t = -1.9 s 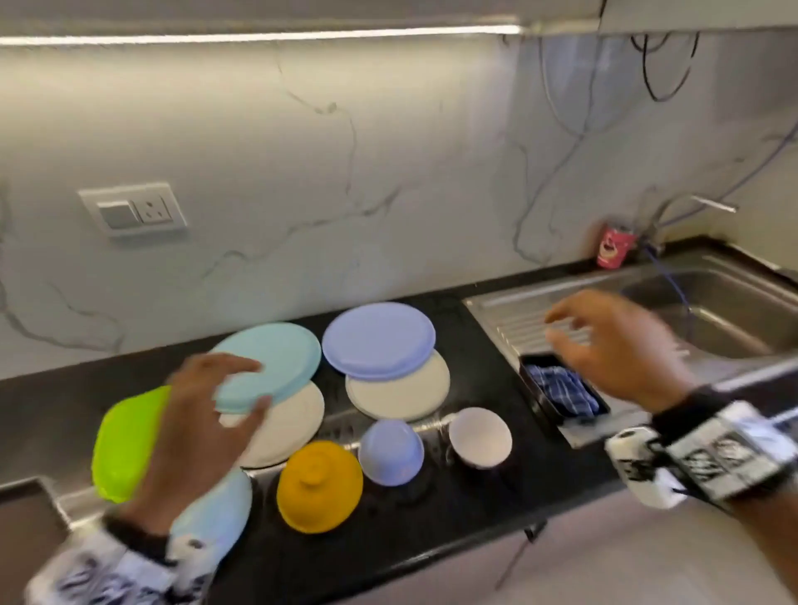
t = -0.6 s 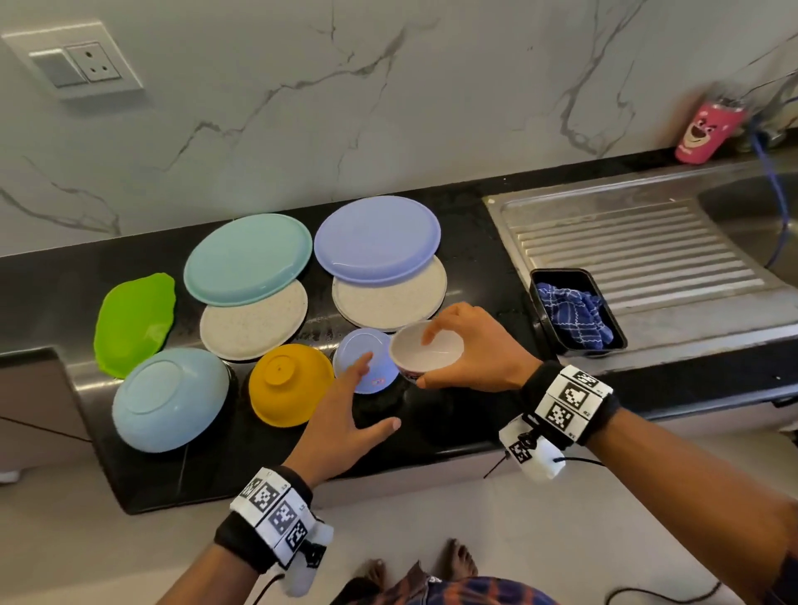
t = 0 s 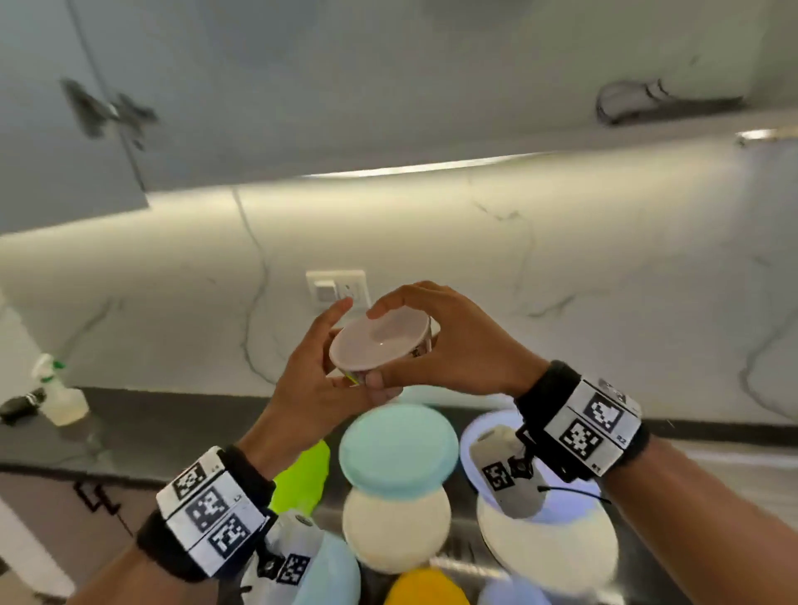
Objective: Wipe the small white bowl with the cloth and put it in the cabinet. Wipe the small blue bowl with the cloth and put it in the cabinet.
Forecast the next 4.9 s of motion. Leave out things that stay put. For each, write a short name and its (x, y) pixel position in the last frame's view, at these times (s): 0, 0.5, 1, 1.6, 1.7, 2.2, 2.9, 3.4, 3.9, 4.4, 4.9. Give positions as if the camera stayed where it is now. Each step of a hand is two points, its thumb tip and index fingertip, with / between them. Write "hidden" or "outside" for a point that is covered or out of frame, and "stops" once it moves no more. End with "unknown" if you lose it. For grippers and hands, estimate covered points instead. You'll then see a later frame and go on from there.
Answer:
small white bowl with floral pattern: (380, 343) (203, 124) (251, 137) (258, 140) (260, 144) (264, 154) (283, 159) (306, 164) hidden hidden hidden
small blue bowl: (514, 594) (514, 594) (514, 594) (514, 594) (514, 594) (514, 594) (514, 594) (514, 594) (514, 594) outside outside
left hand: (402, 393)/(356, 304) (224, 140)/(192, 101) (259, 128)/(225, 119) (272, 135)/(241, 139) (271, 141)/(241, 144) (271, 152)/(243, 143) (308, 129)/(298, 114) (436, 426)/(428, 407) outside/(510, 578) outside outside
right hand: (370, 377)/(371, 317) (310, 154)/(319, 129) (327, 160)/(346, 167) (326, 158)/(343, 165) (325, 158)/(343, 165) (325, 157)/(342, 166) (348, 198)/(351, 167) (497, 398)/(495, 386) outside outside outside

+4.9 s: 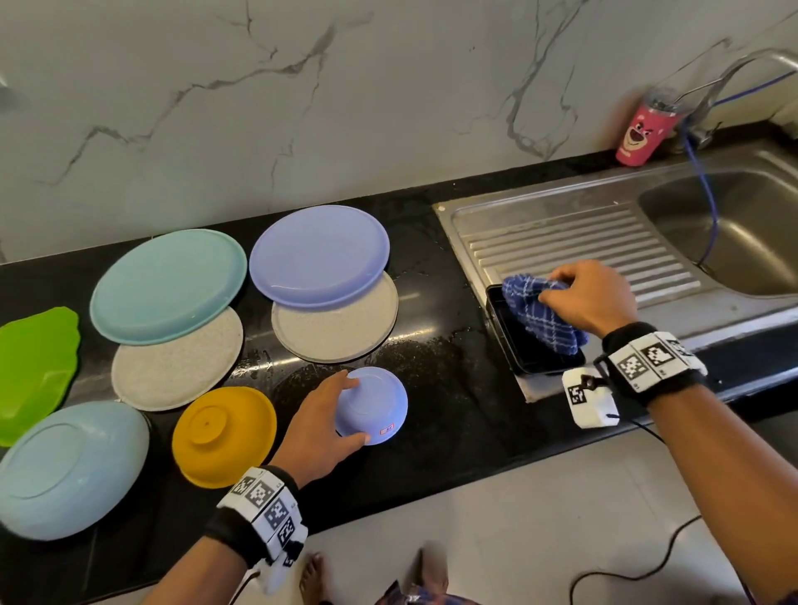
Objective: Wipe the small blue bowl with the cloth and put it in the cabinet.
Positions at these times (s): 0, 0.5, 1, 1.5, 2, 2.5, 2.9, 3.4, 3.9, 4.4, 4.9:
small blue bowl: (372, 404) (368, 406) (347, 414) (353, 414) (358, 415) (345, 408) (352, 401) (367, 415) (357, 400) (366, 404) (362, 415)
blue checked cloth: (541, 313) (372, 355) (353, 386) (357, 395) (370, 396) (358, 401) (366, 401) (361, 395) (376, 412) (404, 396) (383, 411)
left hand: (371, 435)/(358, 380) (369, 436)/(354, 379) (371, 428)/(360, 382) (370, 424)/(361, 377) (361, 437)/(355, 381) (368, 428)/(357, 379) (364, 433)/(354, 381) (362, 441)/(351, 389) (368, 435)/(351, 360) (365, 424)/(351, 389) (344, 420)/(366, 401)
right hand: (541, 297)/(542, 295) (392, 370)/(392, 360) (362, 410)/(356, 399) (355, 404)/(380, 364) (361, 404)/(366, 359) (354, 412)/(370, 364) (363, 394)/(385, 389) (365, 391)/(348, 379) (377, 401)/(393, 384) (408, 379)/(413, 362) (393, 408)/(391, 383)

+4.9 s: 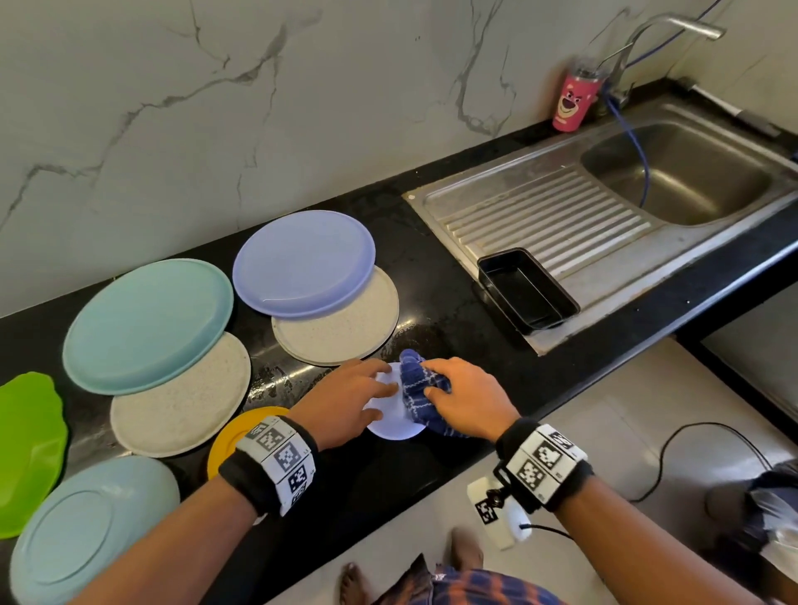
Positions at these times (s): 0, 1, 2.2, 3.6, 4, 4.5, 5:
blue checked cloth: (421, 392) (416, 379) (401, 380) (414, 441) (418, 403) (389, 452) (381, 414)
left hand: (381, 411)/(396, 389) (380, 413)/(390, 391) (375, 421)/(376, 410) (355, 431)/(383, 397) (357, 424)/(385, 394) (352, 405)/(388, 391) (368, 390)/(369, 406)
right hand: (428, 387)/(417, 366) (404, 371)/(398, 381) (388, 360)/(389, 375) (414, 433)/(414, 409) (413, 379)/(413, 380) (398, 459)/(393, 444) (356, 461)/(354, 437)

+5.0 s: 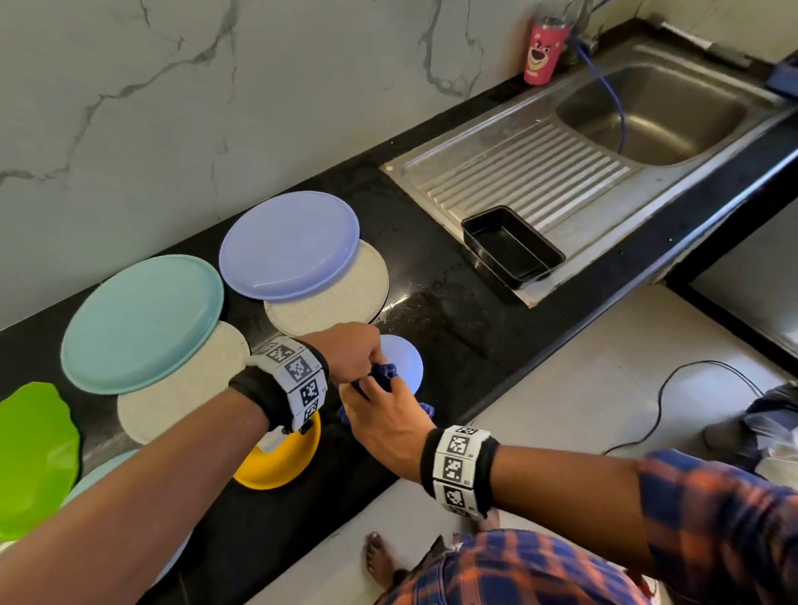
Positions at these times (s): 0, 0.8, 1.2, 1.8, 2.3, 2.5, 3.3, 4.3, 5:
small blue bowl: (398, 362) (388, 370) (389, 366) (386, 366) (385, 368) (385, 367) (391, 365) (379, 358) (376, 390)
blue checked cloth: (382, 379) (433, 373) (430, 338) (354, 351) (356, 354) (377, 338) (430, 411) (472, 339) (429, 374)
left hand: (366, 358)/(369, 373) (364, 366)/(384, 365) (378, 390)/(384, 370) (388, 402)/(382, 361) (398, 402)/(382, 368) (392, 411)/(390, 373) (387, 388)/(391, 347) (375, 339)/(378, 341) (325, 370)/(354, 399)
right hand: (363, 426)/(358, 405) (443, 365)/(426, 359) (429, 326)/(403, 326) (337, 340)/(341, 358) (339, 344)/(343, 368) (368, 329)/(357, 352) (440, 388)/(429, 394) (489, 323)/(467, 303) (440, 345)/(416, 335)

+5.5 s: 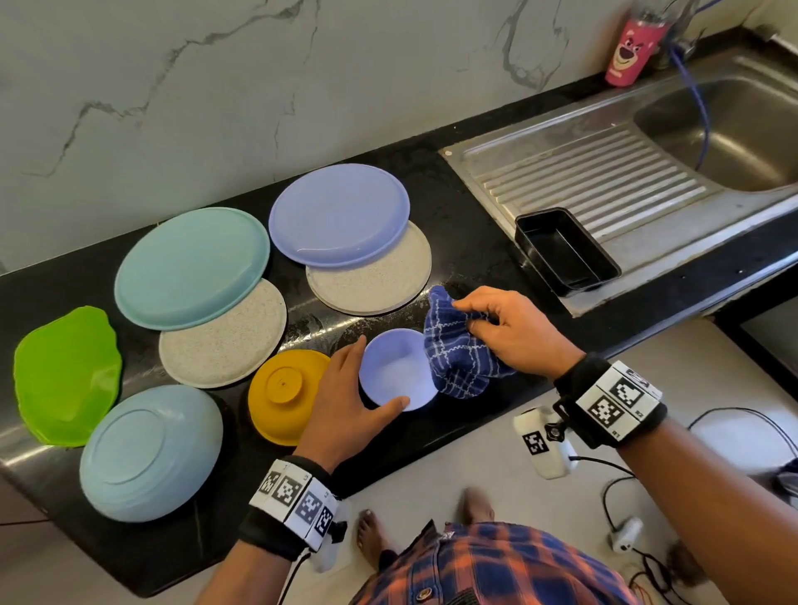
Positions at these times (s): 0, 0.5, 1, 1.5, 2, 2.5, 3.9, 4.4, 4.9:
small blue bowl: (399, 369) (394, 363) (402, 363) (400, 362) (400, 373) (411, 356) (423, 357) (423, 344) (433, 345)
blue checked cloth: (458, 348) (390, 367) (394, 379) (391, 378) (420, 355) (391, 359) (422, 320) (440, 321) (443, 354)
left hand: (406, 395)/(367, 337) (410, 413)/(377, 345) (407, 399)/(375, 345) (404, 400)/(370, 342) (403, 376)/(389, 347) (426, 401)/(397, 348) (450, 390)/(397, 310) (445, 380)/(423, 309) (452, 391)/(417, 312)
right hand: (474, 322)/(449, 306) (390, 378)/(392, 365) (411, 376)/(376, 375) (413, 412)/(378, 387) (434, 345)/(439, 348) (400, 366)/(390, 377) (432, 367)/(412, 356) (425, 360)/(436, 360) (435, 342)/(428, 342)

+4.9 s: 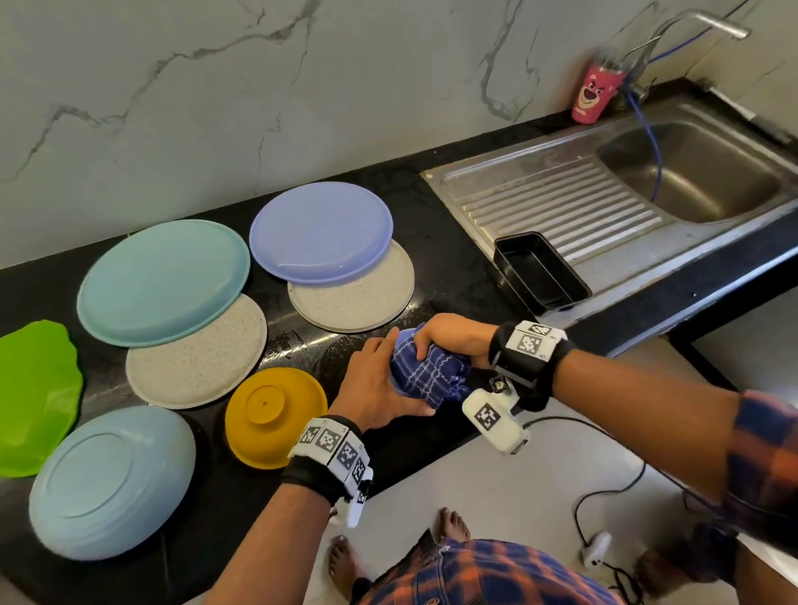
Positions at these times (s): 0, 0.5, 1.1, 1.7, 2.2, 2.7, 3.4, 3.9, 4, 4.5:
small blue bowl: (418, 363) (425, 368) (430, 373) (426, 364) (432, 367) (437, 373) (434, 357) (443, 367) stops
blue checked cloth: (429, 372) (418, 371) (440, 387) (422, 378) (424, 378) (436, 324) (448, 343) (456, 356) (441, 361) (465, 372)
left hand: (437, 409)/(401, 329) (440, 414)/(402, 336) (439, 415)/(408, 329) (438, 416)/(406, 329) (439, 419)/(410, 331) (445, 416)/(418, 333) (449, 413)/(418, 333) (452, 410)/(426, 341) (451, 412)/(423, 342) (452, 408)/(412, 327)
right hand: (420, 360)/(414, 360) (418, 366)/(416, 369) (430, 373)/(436, 372) (436, 388)/(429, 389) (436, 386)/(414, 386) (449, 351)/(441, 357) (429, 386)/(437, 385) (454, 346)/(457, 349) (444, 349)/(447, 351) (466, 364)/(441, 377)

